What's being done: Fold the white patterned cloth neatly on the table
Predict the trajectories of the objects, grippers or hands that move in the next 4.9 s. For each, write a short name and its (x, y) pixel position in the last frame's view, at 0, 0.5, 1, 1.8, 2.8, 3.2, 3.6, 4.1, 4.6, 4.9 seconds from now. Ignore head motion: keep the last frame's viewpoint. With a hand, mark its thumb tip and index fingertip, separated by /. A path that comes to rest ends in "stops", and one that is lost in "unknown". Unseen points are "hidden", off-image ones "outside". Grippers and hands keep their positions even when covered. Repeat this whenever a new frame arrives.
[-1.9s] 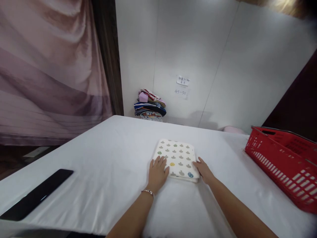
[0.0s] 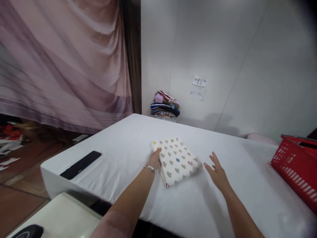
white patterned folded cloth: (177, 160) (175, 161) (186, 163) (188, 166) (190, 166) (190, 166) (189, 166) (187, 164) stops
left hand: (163, 146)/(163, 148) (162, 151)/(161, 152) (166, 158)/(167, 160) (173, 162)/(170, 162) (176, 152)/(172, 154) (170, 152)/(169, 154) (170, 148)/(168, 151) (169, 148)/(168, 152) (181, 152)/(183, 147) (178, 151)/(176, 145)
right hand: (206, 164)/(214, 153) (194, 164)/(204, 162) (204, 161)/(215, 158) (203, 167)/(206, 162) (209, 171)/(210, 165) (210, 165)/(211, 162) (205, 163)/(207, 158) (183, 154)/(185, 147) (181, 156)/(182, 149) (181, 156)/(182, 150)

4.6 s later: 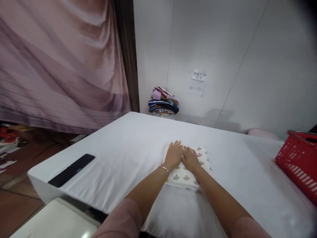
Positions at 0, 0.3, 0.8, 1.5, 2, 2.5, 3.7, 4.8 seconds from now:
left hand: (180, 153)/(182, 147) (177, 152)/(175, 145) (177, 152)/(175, 145) (173, 163)/(175, 161) (165, 179)/(171, 172) (159, 181)/(167, 173) (166, 170)/(164, 175) (164, 163)/(164, 168)
right hand: (181, 156)/(181, 149) (181, 157)/(182, 149) (189, 156)/(191, 149) (196, 177)/(193, 167) (203, 189)/(198, 177) (202, 190)/(197, 178) (200, 191)/(200, 177) (190, 184)/(189, 174)

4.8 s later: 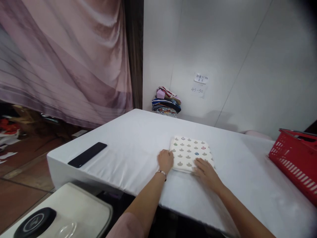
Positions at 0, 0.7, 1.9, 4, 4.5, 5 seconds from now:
white patterned folded cloth: (191, 154) (190, 155) (189, 155) (190, 155) (187, 157) (186, 159)
left hand: (170, 152)/(171, 157) (171, 152)/(171, 157) (170, 153)/(171, 157) (173, 148)/(170, 147) (173, 145)/(168, 144) (172, 147)/(166, 147)
right hand: (195, 168)/(193, 161) (175, 145)/(173, 142) (176, 138)/(174, 134) (212, 156)/(213, 151) unknown

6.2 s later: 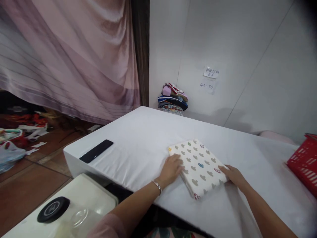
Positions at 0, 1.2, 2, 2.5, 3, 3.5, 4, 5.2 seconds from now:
left hand: (183, 167)/(183, 161) (172, 149)/(171, 147) (172, 146)/(173, 143) (171, 147)/(173, 145) (172, 148)/(174, 147) (173, 148)/(174, 146) (172, 146)/(170, 149) (185, 155)/(184, 147)
right hand: (219, 166)/(220, 167) (193, 166)/(191, 159) (193, 166)/(191, 159) (194, 164)/(191, 159) (192, 143)/(187, 141) (191, 140)/(190, 142) (190, 140)/(189, 142) (189, 145)/(190, 138)

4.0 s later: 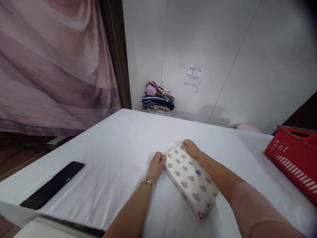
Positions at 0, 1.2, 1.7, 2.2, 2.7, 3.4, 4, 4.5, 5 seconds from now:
white patterned folded cloth: (191, 178) (191, 175) (191, 173) (192, 172) (190, 168) (188, 170) (189, 169) (188, 169) (192, 171)
left hand: (165, 155)/(163, 159) (181, 163)/(178, 154) (180, 162)/(178, 154) (171, 159)/(163, 154) (172, 159)/(163, 155) (174, 153)/(170, 154) (170, 148)/(168, 145) (171, 147)/(168, 149) (175, 169)/(170, 167)
right hand: (183, 144)/(182, 146) (183, 150)/(183, 142) (193, 151)/(192, 145) unknown

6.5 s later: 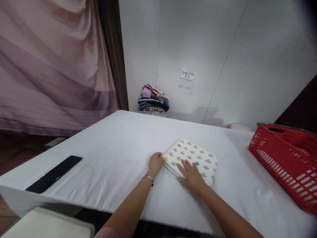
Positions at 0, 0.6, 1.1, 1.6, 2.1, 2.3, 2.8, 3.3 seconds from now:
left hand: (161, 157)/(163, 155) (172, 153)/(169, 155) (175, 149)/(171, 151) (175, 145)/(172, 148) (176, 142)/(174, 145) (176, 142)/(174, 144) (175, 142)/(174, 144) (171, 144)/(171, 146)
right hand: (179, 178)/(177, 165) (191, 171)/(191, 162) (191, 173)/(191, 166) (194, 172)/(193, 165) (194, 172)/(193, 164) (196, 158)/(197, 150) (197, 157)/(198, 151) (204, 165)/(209, 155)

